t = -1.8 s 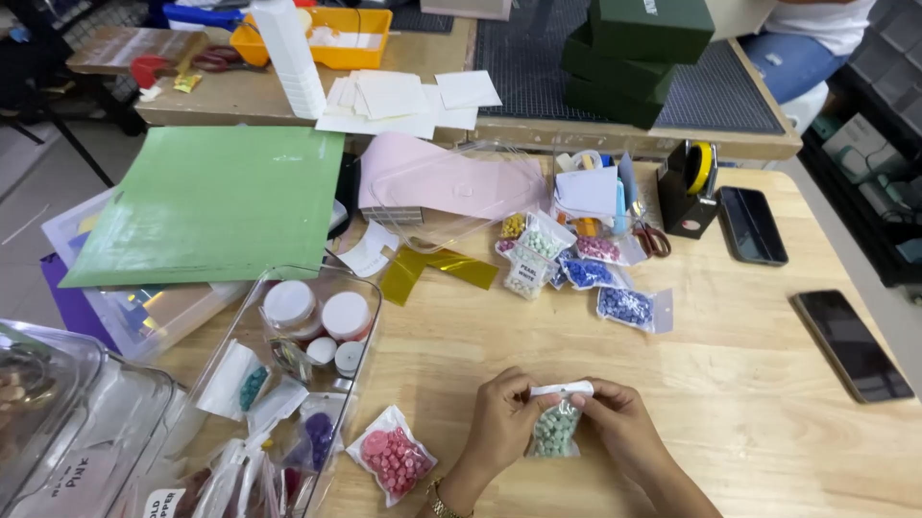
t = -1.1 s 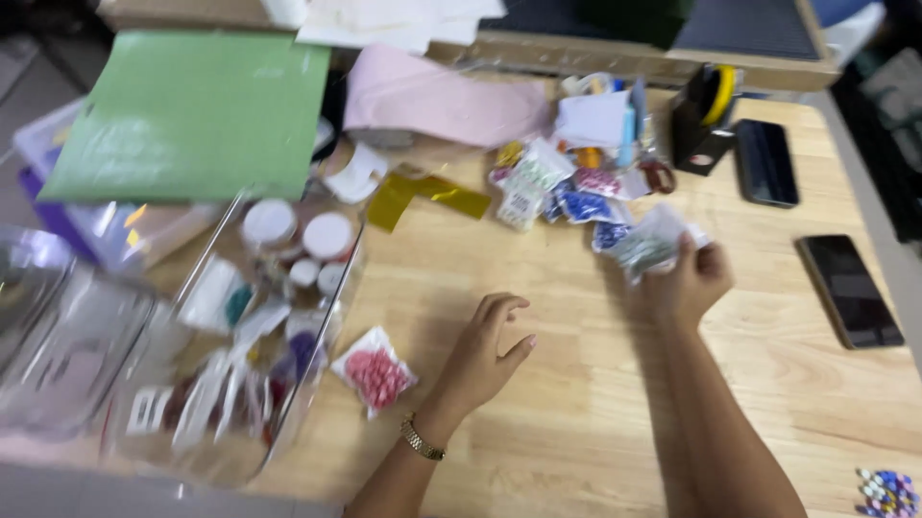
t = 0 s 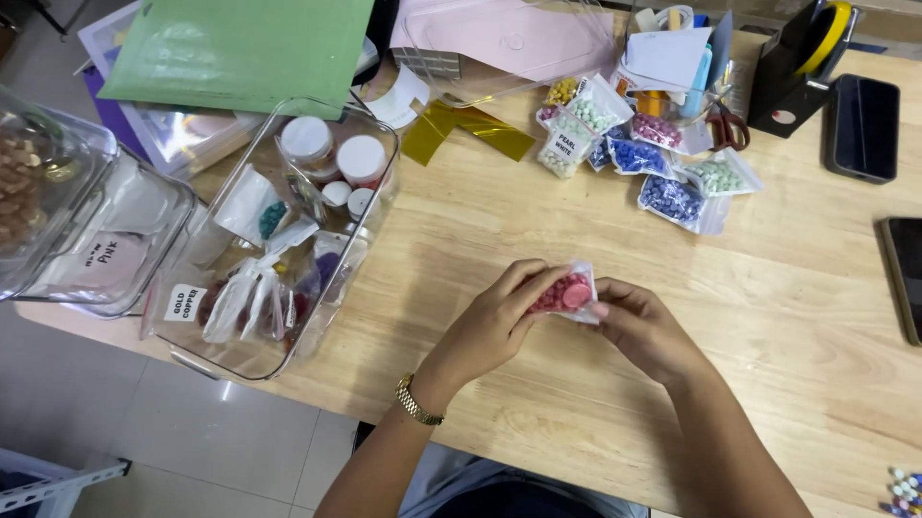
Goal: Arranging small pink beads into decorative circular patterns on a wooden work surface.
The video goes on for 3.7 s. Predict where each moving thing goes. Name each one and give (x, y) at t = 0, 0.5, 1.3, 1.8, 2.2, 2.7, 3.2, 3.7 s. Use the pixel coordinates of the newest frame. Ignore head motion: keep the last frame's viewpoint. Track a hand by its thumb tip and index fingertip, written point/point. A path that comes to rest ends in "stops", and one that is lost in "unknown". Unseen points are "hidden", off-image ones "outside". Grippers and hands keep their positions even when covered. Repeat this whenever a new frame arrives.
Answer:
white-backed pouch for pink beads: (563, 292) (573, 303) (570, 296) (572, 280) (566, 274) (562, 273) (581, 299) (588, 305)
left hand: (545, 313)/(570, 265) (543, 313)/(575, 271) (594, 327)/(579, 332) (588, 300)/(583, 308) (576, 293)/(572, 303) (580, 295)/(575, 298) (584, 343)/(574, 237) (575, 317)/(575, 283)
right hand: (592, 304)/(572, 294) (608, 310)/(598, 312) (582, 316)/(591, 324) (591, 302)/(596, 315) (601, 308)/(613, 315) (594, 304)/(584, 292) (611, 312)/(597, 298) (603, 319)/(594, 293)

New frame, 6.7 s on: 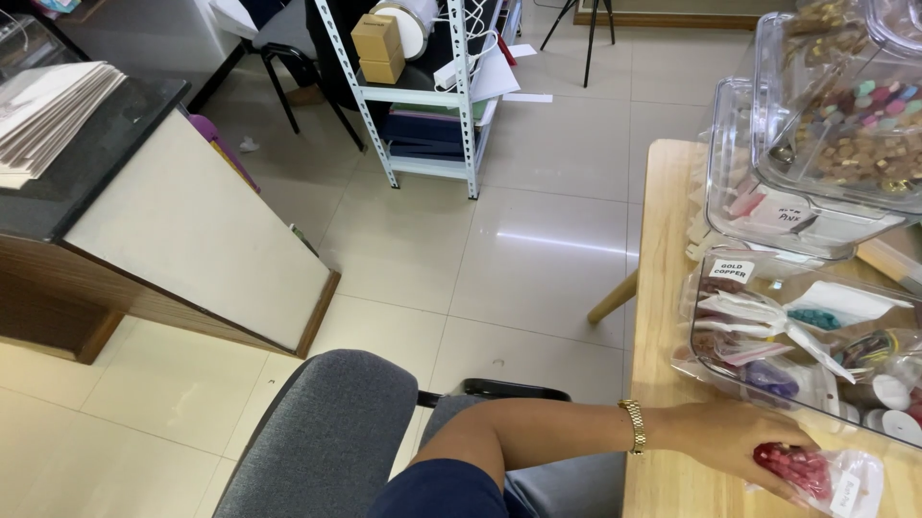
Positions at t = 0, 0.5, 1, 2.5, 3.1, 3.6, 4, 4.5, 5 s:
white-backed pouch for pink beads: (821, 476) (823, 478) (819, 474) (885, 499) outside outside outside outside outside
round pink wax seal: hidden outside outside (914, 513) stops
left hand: (790, 497)/(817, 455) (776, 494)/(789, 466) (765, 480)/(794, 443) outside/(884, 493) outside outside outside outside outside

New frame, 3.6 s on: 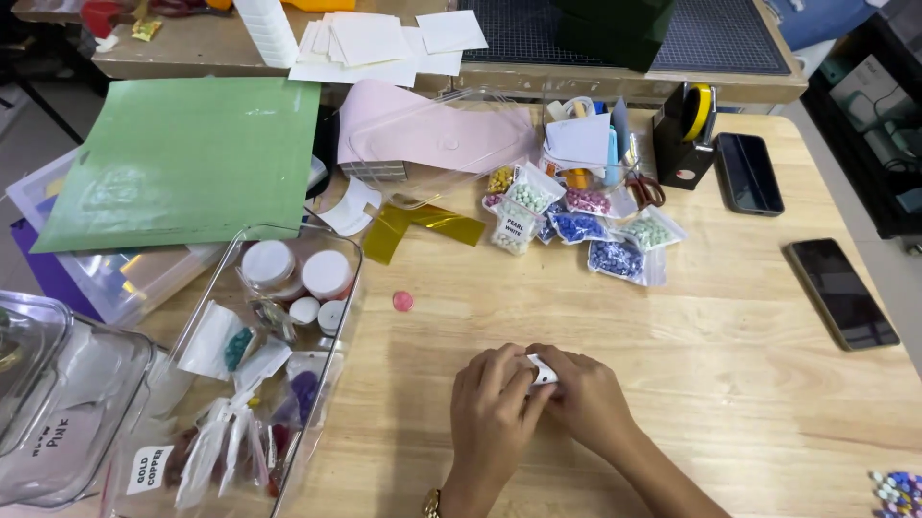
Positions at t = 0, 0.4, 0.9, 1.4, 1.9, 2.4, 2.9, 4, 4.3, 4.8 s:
white-backed pouch for pink beads: (540, 371) (563, 385) (545, 373) (564, 372) (598, 379) (618, 371) (686, 414) (733, 334) (724, 325) (717, 333)
large pile of pink beads: hidden hidden hidden (526, 370) (537, 376) (537, 376) (556, 382) hidden hidden (451, 386)
left hand: (550, 381)/(533, 377) (551, 382)/(550, 385) (495, 330)/(528, 318) (475, 327)/(522, 314) (471, 326)/(523, 314) (467, 322)/(502, 305) (593, 421)/(565, 333) (504, 383)/(502, 381) (477, 402)/(475, 405) (507, 444)/(499, 393)
right hand: (547, 387)/(531, 356) (549, 399)/(552, 357) (544, 407)/(568, 354) (569, 407)/(583, 354) (609, 418)/(621, 358) (624, 416)/(595, 350) (713, 478)/(646, 381) (713, 361)/(739, 305) (675, 358)/(685, 322) (598, 368)/(595, 352)

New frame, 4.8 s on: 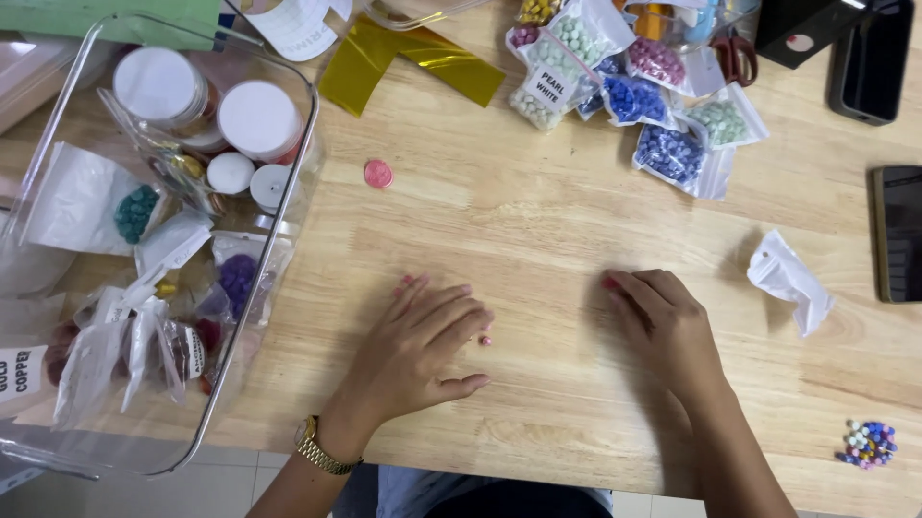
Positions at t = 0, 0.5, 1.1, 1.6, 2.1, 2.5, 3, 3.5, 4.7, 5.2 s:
large pile of pink beads: (432, 309) (423, 325) (423, 325) (423, 325) (432, 331) stops
small cluster of pink beads: (611, 283) (569, 293) (549, 285) (549, 285) (549, 285) (549, 285) (549, 285) (549, 285) (539, 284) (557, 281)
left hand: (491, 374)/(491, 317) (399, 286)/(408, 259) (434, 273)/(435, 262) (527, 296)/(537, 280) (470, 374)/(444, 280) (468, 387)/(441, 274) (376, 313)/(371, 257) (403, 321)/(398, 269) (402, 311)/(396, 264) (407, 318)/(396, 263)
right hand: (610, 294)/(612, 275) (568, 296)/(569, 286) (713, 288)/(721, 254) unknown

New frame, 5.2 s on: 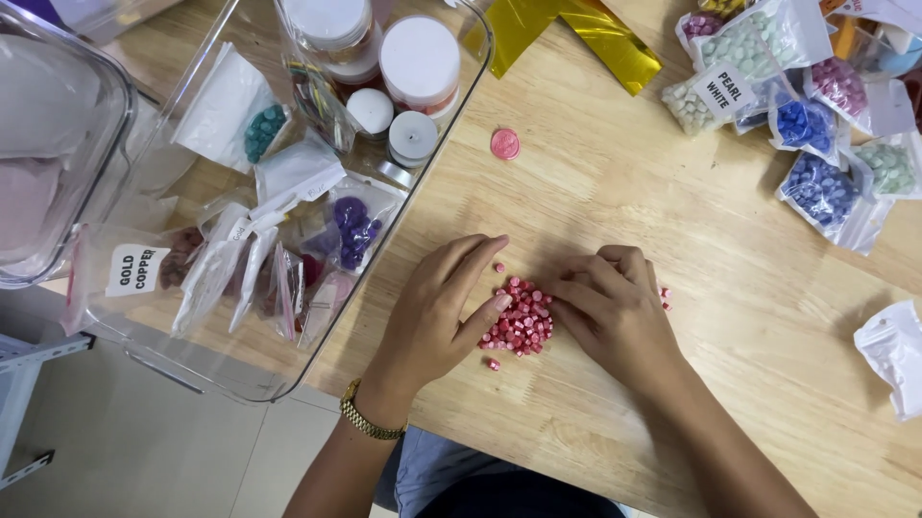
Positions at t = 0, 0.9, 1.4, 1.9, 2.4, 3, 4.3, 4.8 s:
white-backed pouch for pink beads: (893, 355) (893, 355) (893, 355) (893, 355) (893, 355) (895, 347) (605, 221) (605, 221)
small cluster of pink beads: (664, 298) (678, 279) (750, 259) (767, 282) (780, 300) stops
left hand: (508, 300)/(508, 241) (498, 285)/(501, 236) (486, 282)/(487, 236) (484, 279)/(489, 237) (483, 278)/(484, 231) (520, 360)/(539, 284) (508, 401)/(519, 358) unknown
right hand: (550, 299)/(547, 288) (659, 262)/(666, 260) (730, 238)/(739, 243) (759, 260)/(765, 271) (772, 281)/(779, 288) (879, 357)/outside (712, 476)/(720, 450) unknown

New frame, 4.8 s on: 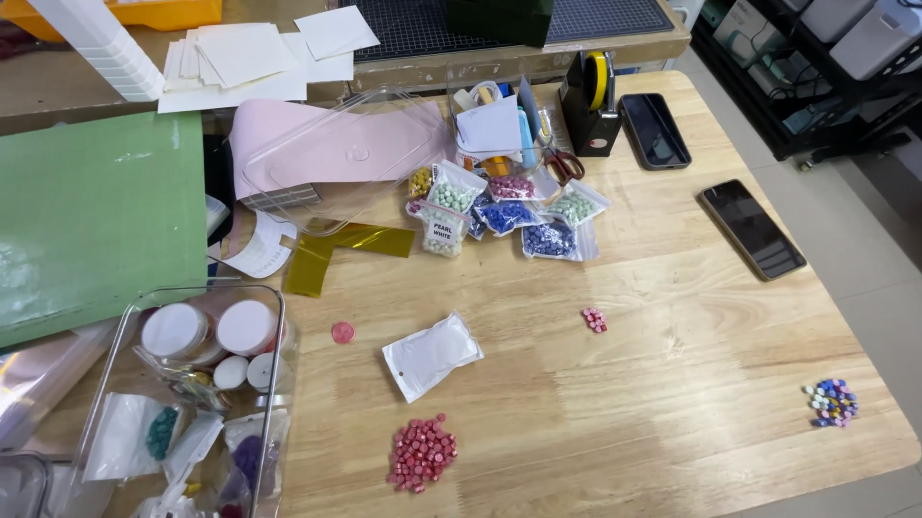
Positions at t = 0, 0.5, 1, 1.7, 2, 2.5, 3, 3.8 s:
large pile of pink beads: (422, 452) (422, 452) (422, 452) (431, 446) (434, 438) stops

